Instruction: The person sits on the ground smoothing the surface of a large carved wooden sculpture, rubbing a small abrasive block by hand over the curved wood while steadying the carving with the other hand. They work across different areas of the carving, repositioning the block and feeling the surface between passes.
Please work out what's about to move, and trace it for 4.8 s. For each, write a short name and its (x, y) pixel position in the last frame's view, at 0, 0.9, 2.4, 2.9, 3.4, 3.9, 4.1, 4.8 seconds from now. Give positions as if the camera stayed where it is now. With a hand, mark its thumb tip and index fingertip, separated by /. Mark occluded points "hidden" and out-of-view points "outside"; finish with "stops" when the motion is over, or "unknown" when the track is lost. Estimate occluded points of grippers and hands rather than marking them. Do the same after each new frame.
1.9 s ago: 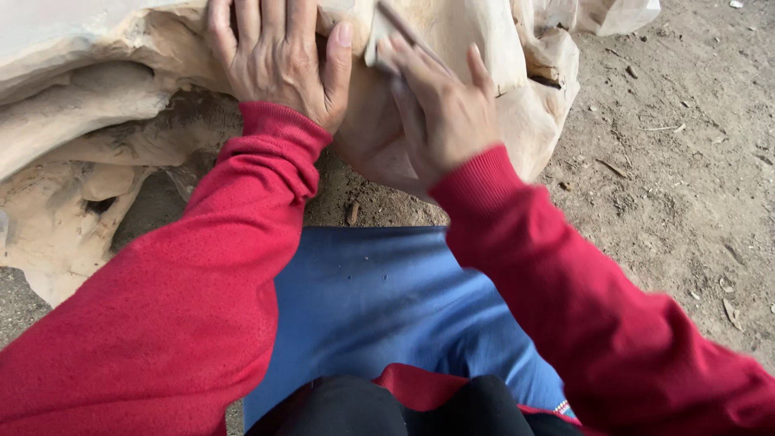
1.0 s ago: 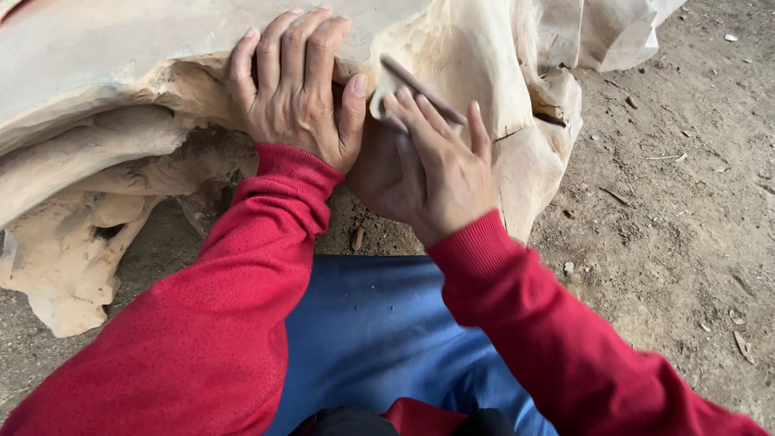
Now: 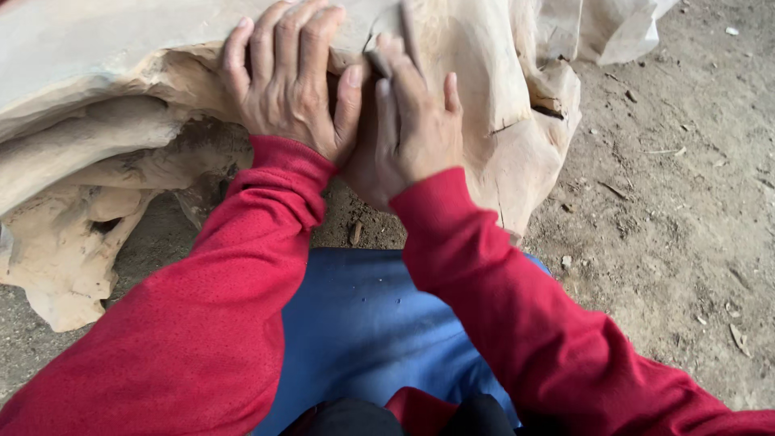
folded piece of sandpaper: (392, 41) (400, 75) (382, 70) (376, 58) (379, 51) (390, 32) (392, 38) (397, 81)
left hand: (353, 68)/(329, 13) (352, 64)/(327, 6) (342, 66)/(315, 39) (341, 68)/(314, 33) (342, 70)/(317, 31) (349, 66)/(327, 1) (346, 67)/(320, 11) (342, 69)/(312, 23)
right hand: (386, 97)/(385, 54) (401, 105)/(394, 61) (396, 111)/(383, 71) (392, 89)/(385, 47) (404, 59)/(390, 37) (411, 57)/(395, 12) (407, 68)/(396, 28) (410, 111)/(397, 72)

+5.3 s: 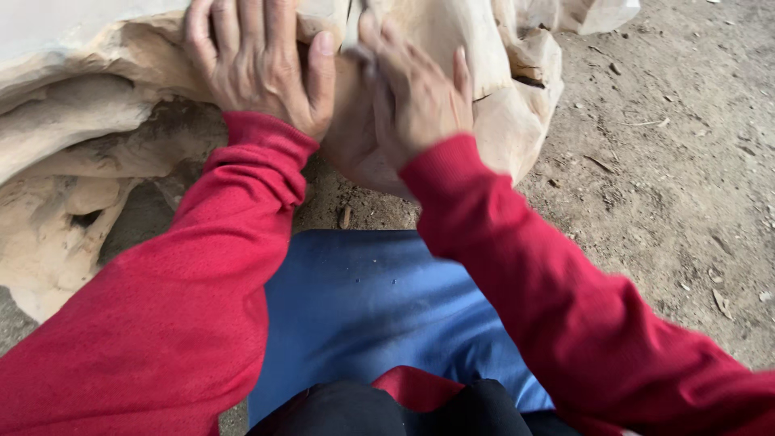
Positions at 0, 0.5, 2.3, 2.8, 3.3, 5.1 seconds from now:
folded piece of sandpaper: (360, 31) (371, 26) hidden hidden hidden (420, 41)
left hand: (322, 42)/(287, 2) (317, 44)/(290, 12) (317, 39)/(293, 11) (315, 37)/(287, 2) (316, 41)/outside (315, 36)/(286, 2)

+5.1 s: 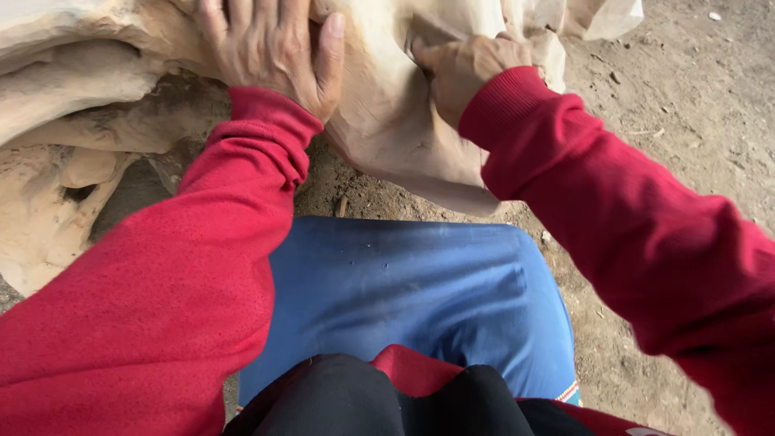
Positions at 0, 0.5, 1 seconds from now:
folded piece of sandpaper: (424, 36) (418, 41) (411, 46)

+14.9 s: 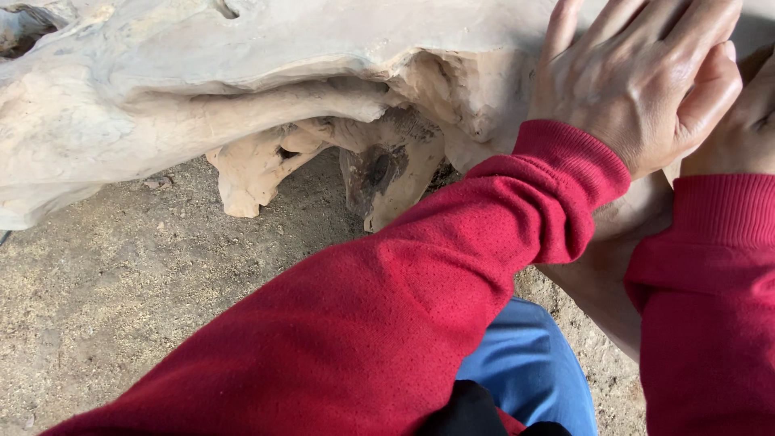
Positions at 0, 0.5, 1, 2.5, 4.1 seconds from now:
left hand: (710, 48)/outside (710, 44)/outside (721, 40)/(720, 17) (718, 43)/(657, 66) (686, 35)/(632, 48)
right hand: (750, 34)/(758, 1) (751, 34)/(755, 9) outside outside (690, 174)/(670, 160)

